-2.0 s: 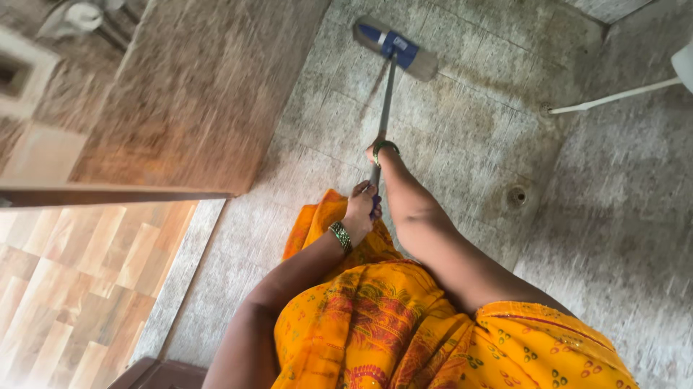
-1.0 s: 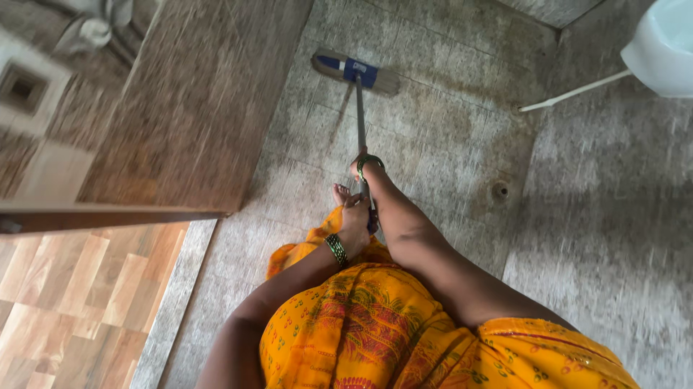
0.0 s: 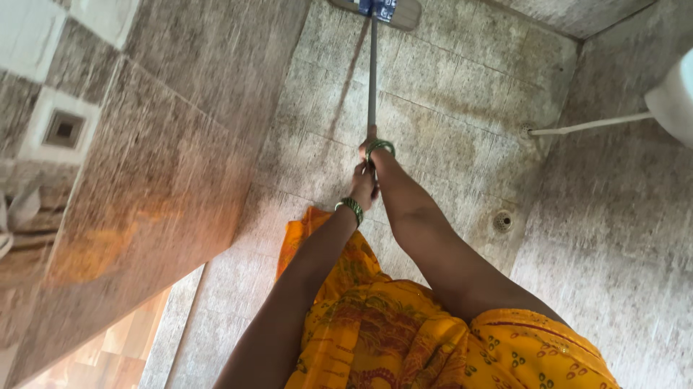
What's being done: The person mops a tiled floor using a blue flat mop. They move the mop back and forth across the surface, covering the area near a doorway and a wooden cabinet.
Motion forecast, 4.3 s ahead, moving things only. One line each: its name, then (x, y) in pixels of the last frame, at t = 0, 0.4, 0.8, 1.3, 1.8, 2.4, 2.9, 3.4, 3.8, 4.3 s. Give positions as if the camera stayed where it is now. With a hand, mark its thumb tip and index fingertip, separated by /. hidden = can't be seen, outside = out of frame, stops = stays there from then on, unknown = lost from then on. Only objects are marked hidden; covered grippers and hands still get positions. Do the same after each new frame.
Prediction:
blue flat mop with grey handle: (372, 78) (354, 160) (352, 184) (369, 123) (391, 53) (379, 120) (371, 195) (388, 162) (419, 93) (416, 116)
left hand: (368, 166)/(370, 162) (364, 254)/(348, 231) (365, 271)/(350, 242) (373, 227)/(356, 200) (398, 149)/(385, 125) (379, 234)/(366, 202) (372, 289)/(355, 260) (390, 272)/(371, 236) (422, 199)/(404, 169) (419, 229)/(398, 196)
right hand: (358, 152)/(373, 134) (340, 214)/(354, 195) (348, 222)/(362, 203) (356, 187)/(372, 161) (377, 115)/(391, 89) (363, 194)/(376, 168) (361, 240)/(377, 213) (373, 220)/(388, 194) (400, 159)/(413, 134) (398, 188)/(409, 164)

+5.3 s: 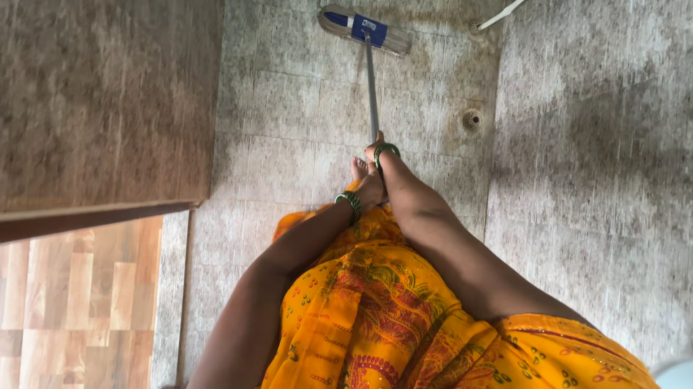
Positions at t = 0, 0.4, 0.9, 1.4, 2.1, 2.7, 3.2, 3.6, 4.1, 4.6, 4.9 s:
blue flat mop with grey handle: (372, 92) (390, 34) outside (397, 61) (402, 99) (444, 19) (440, 25) (424, 73) (409, 120) (430, 95) (440, 65)
left hand: (391, 183)/(377, 163) (409, 136)/(383, 111) (422, 66)/(416, 76) (405, 161)/(382, 147) (404, 193)/(394, 180) (457, 113)/(437, 89) (449, 127)/(422, 95) (425, 182)/(399, 147) (410, 222)/(389, 188) (437, 196)/(413, 166) (445, 165)/(422, 135)
right hand: (366, 151)/(381, 127) (383, 104)/(395, 80) (398, 60)/(410, 33) (381, 140)/(397, 118) (384, 153)/(405, 136) (428, 75)/(444, 60) (418, 93)/(436, 74) (399, 142)/(416, 121) (388, 178)/(409, 155) (409, 157)/(427, 137) (414, 127)/(433, 106)

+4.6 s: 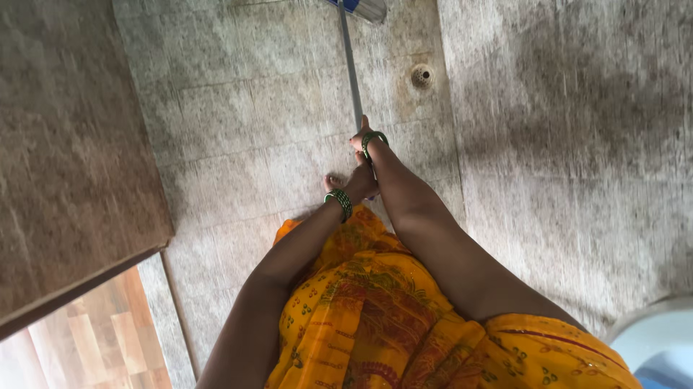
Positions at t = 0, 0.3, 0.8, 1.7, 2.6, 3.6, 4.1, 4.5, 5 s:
blue flat mop with grey handle: (352, 70) (356, 32) (350, 64) (339, 163) (363, 68) (336, 216) (348, 172) (369, 104) (365, 118)
left hand: (384, 180)/(353, 154) (385, 145)/(355, 116) (377, 185)/(347, 155) (350, 270)/(332, 244) (382, 180)/(370, 162) (339, 333)/(334, 310) (349, 281)/(335, 262) (377, 209)/(354, 184) (360, 229)/(345, 200)
right hand: (353, 140)/(368, 113) (351, 107)/(366, 77) (348, 142)/(362, 115) (337, 212)/(351, 183) (356, 138)/(373, 110) (329, 246)/(350, 217) (332, 227)/(356, 198) (350, 172)/(374, 141) (349, 186)/(367, 159)

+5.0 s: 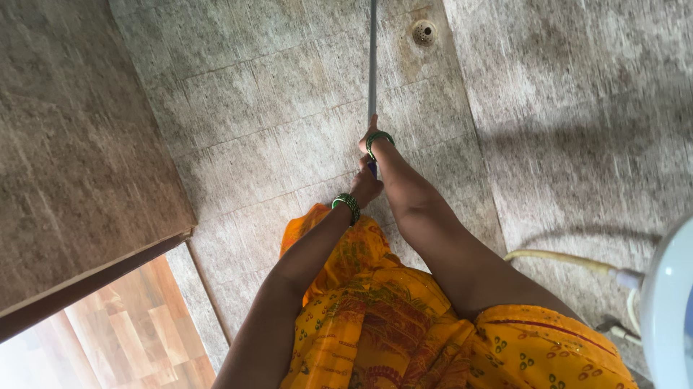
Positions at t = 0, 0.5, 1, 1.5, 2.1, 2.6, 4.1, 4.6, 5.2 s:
blue flat mop with grey handle: (372, 65) (352, 157) (348, 177) (367, 96) (375, 76) (346, 180) (376, 120) (352, 194) (353, 207)
left hand: (382, 180)/(362, 155) (359, 268)/(335, 241) (354, 289)/(336, 258) (380, 204)/(361, 182) (390, 193)/(366, 172) (340, 288)/(325, 261) (380, 236)/(362, 210) (340, 307)/(324, 273) (344, 328)/(325, 288)
right hand: (364, 144)/(379, 113) (339, 218)/(358, 189) (339, 225)/(360, 199) (355, 160)/(374, 129) (368, 157)/(383, 128) (333, 230)/(349, 201) (360, 192)/(380, 162) (332, 244)/(357, 219) (335, 256)/(360, 231)

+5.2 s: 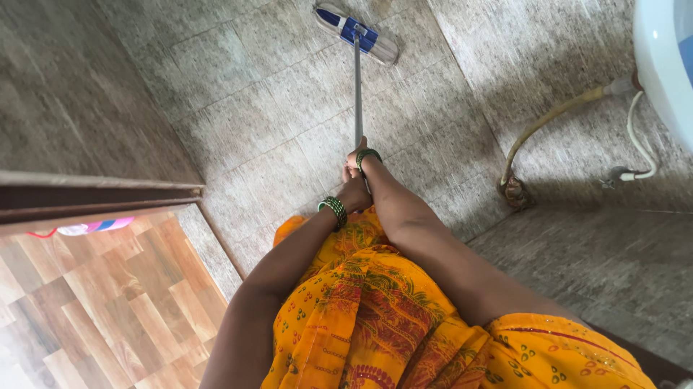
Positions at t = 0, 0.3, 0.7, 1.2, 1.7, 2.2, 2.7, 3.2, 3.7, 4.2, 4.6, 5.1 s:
blue flat mop with grey handle: (358, 91) (373, 52) (376, 19) (356, 54) (349, 100) (355, 51) outside (347, 31) (344, 83) (331, 35) outside (303, 3)
left hand: (374, 201)/(347, 171) (389, 155)/(366, 130) (392, 118)/(372, 98) (362, 157)/(349, 141) (386, 179)/(369, 172) (387, 135)/(374, 132) (390, 83)/(377, 79) (383, 125)/(368, 118) (394, 158)/(389, 153) (384, 122)/(372, 121) (367, 73)/(350, 70) (356, 98)/(337, 92)
right hand: (349, 160)/(368, 135) (365, 128)/(382, 101) (365, 100)/(384, 71) (346, 130)/(361, 101) (355, 161)/(367, 129) (363, 124)/(371, 90) (366, 72)/(371, 42) (355, 107)/(361, 76) (362, 145)/(366, 111) (358, 110)/(356, 79) (336, 63)/(335, 31) (327, 81)/(327, 49)

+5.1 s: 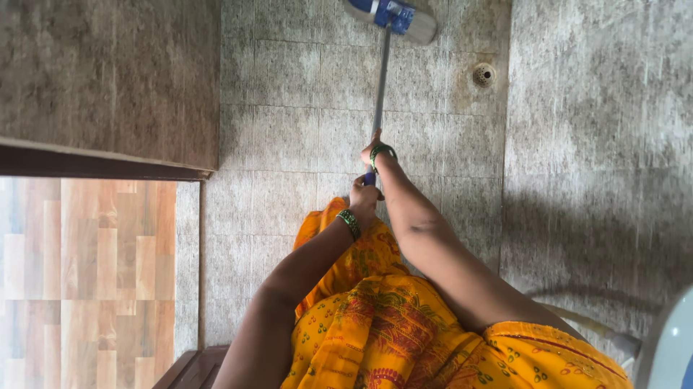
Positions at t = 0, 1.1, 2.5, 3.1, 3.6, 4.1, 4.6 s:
blue flat mop with grey handle: (382, 84) (353, 116) (338, 127) (333, 123) (331, 36) (322, 20) (319, 85)
left hand: (378, 195)/(367, 176) (372, 216)/(365, 203) (363, 224)/(360, 213) (362, 204)/(360, 198) (367, 133)/(362, 131) (351, 121)/(351, 121) (354, 166)/(353, 166)
right hand: (368, 155)/(384, 127) (356, 185)/(368, 152) (344, 190)/(356, 158) (346, 183)/(357, 151) (346, 117)/(345, 95) (335, 102)/(345, 68) (331, 147)/(347, 116)

